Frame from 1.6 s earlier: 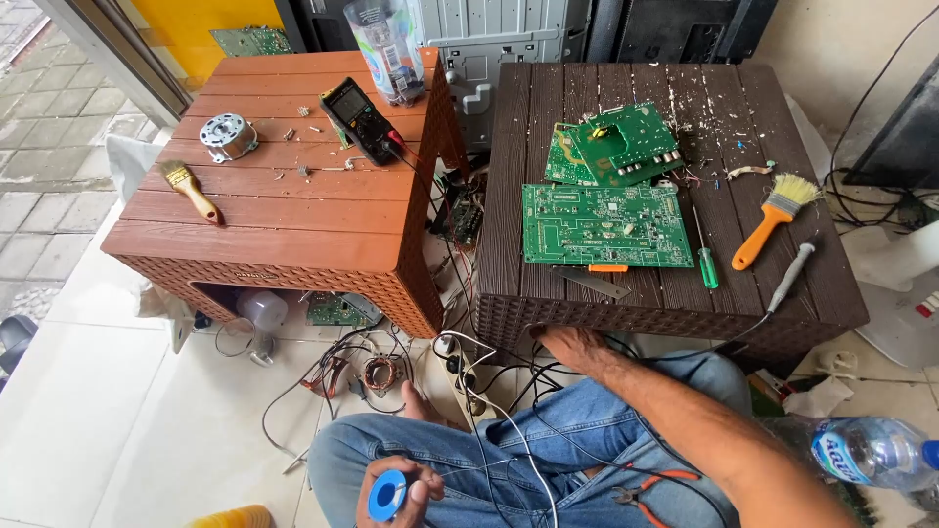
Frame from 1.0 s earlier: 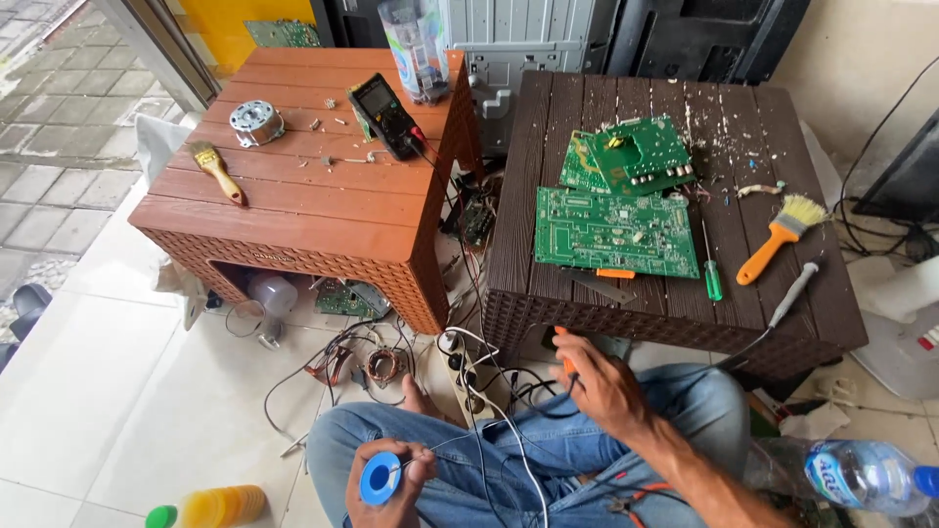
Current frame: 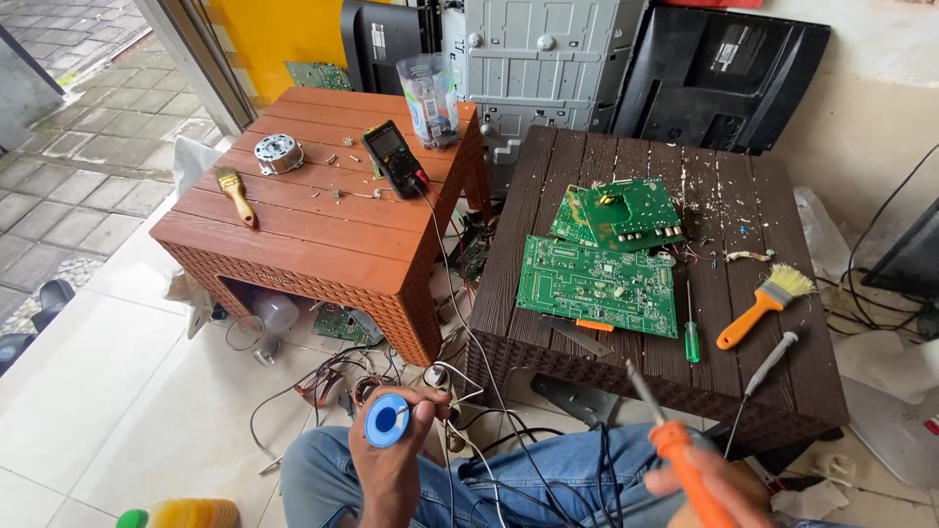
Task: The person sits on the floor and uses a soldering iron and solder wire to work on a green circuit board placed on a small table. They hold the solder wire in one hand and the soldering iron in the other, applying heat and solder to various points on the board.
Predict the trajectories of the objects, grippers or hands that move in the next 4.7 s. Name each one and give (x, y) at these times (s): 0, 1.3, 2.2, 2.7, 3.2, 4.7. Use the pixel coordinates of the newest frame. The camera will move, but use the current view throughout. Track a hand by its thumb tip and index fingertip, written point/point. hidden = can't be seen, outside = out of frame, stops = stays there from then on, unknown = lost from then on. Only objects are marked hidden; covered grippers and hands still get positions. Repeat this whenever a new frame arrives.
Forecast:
orange-handled soldering iron: hidden (656, 251) (647, 258) stops
blue spool of solder wire: (387, 419) (472, 266) (471, 291) (465, 296) (471, 295) (476, 296)
left hand: (432, 404)/(427, 399) (499, 250)/(500, 257) (500, 277)/(501, 284) (494, 278)/(494, 286) (500, 279)/(498, 287) (505, 279)/(503, 287)

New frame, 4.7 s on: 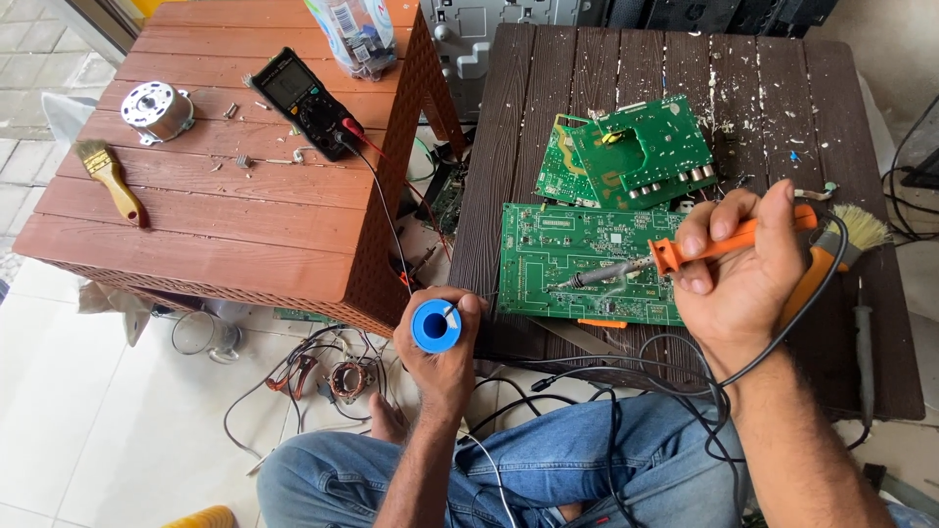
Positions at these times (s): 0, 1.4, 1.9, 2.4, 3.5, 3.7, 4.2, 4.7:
right hand: (787, 187)/(726, 236) (782, 186)/(721, 238) (780, 185)/(721, 236) (781, 187)/(722, 238) (770, 187)/(711, 238) (765, 189)/(708, 239) (770, 186)/(713, 239) (773, 187)/(716, 238)

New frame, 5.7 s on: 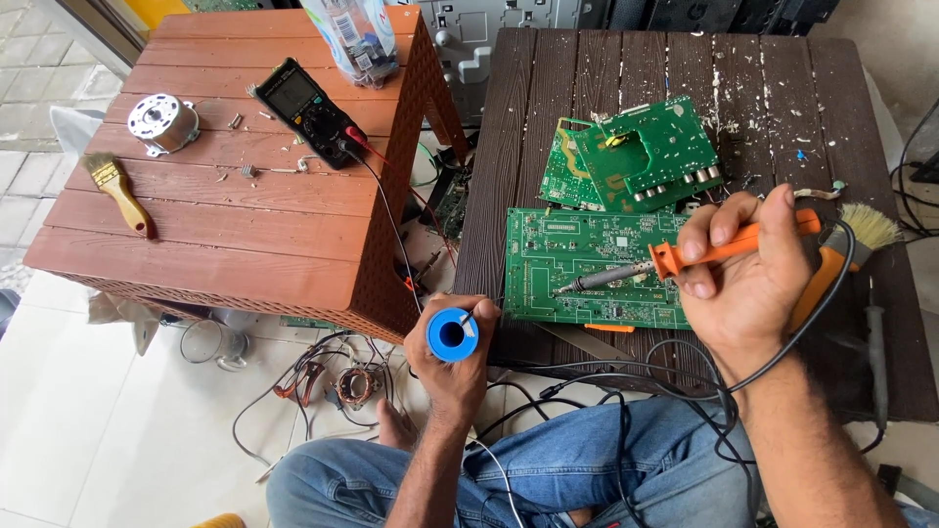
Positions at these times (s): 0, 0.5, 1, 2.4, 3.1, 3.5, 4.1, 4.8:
orange-handled soldering iron: (673, 260) (676, 260) (678, 261) (686, 258) (668, 289) (669, 287) (648, 295) (642, 289)
blue spool of solder wire: (452, 334) (449, 335) (445, 335) (447, 335) (421, 343) (418, 344) (399, 364) (405, 350)
left hand: (492, 306)/(488, 310) (487, 306)/(485, 311) (484, 306)/(483, 313) (484, 306)/(484, 312) (459, 318)/(463, 320) (453, 318)/(459, 322) (433, 338)/(441, 339) (438, 326)/(443, 327)
right hand: (786, 190)/(726, 243) (792, 192)/(731, 243) (795, 192)/(734, 245) (804, 193)/(739, 243) (785, 226)/(722, 274) (787, 229)/(723, 275) (769, 240)/(706, 280) (757, 232)/(695, 277)

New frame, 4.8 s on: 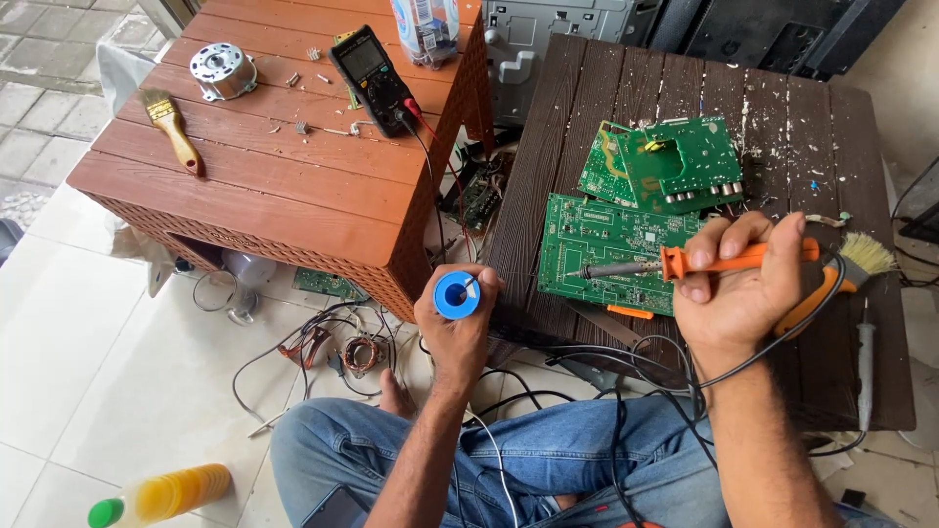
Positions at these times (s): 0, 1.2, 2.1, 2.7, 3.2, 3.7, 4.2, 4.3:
left hand: (491, 275)/(492, 280) (498, 272)/(493, 277) (500, 271)/(496, 275) (499, 270)/(496, 274) (501, 272)/(498, 275) (504, 272)/(500, 277) stops

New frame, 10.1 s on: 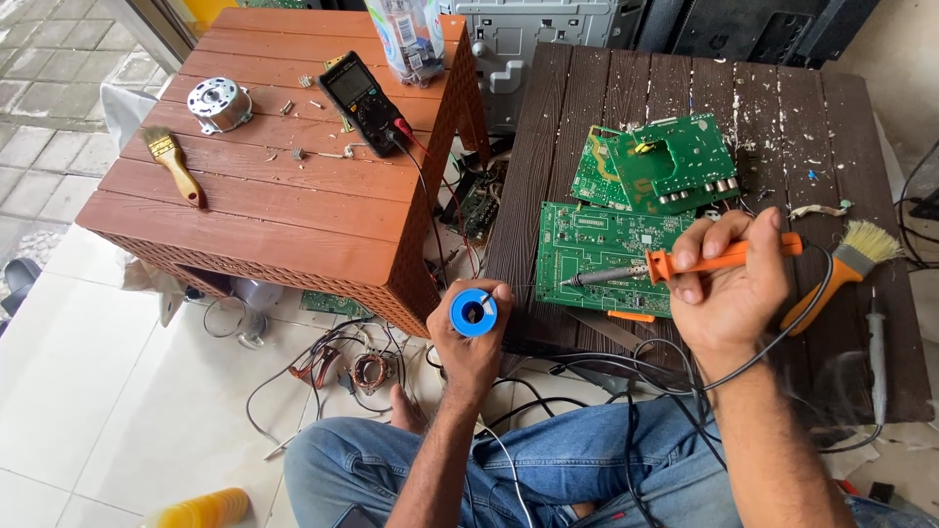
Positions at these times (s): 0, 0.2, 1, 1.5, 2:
orange-handled soldering iron: (666, 265) (666, 265) (669, 264) (678, 264) (700, 271)
right hand: (771, 213)/(715, 256) (772, 213)/(714, 255) (776, 214)/(720, 257) (792, 216)/(728, 256) (834, 237)/(760, 270)

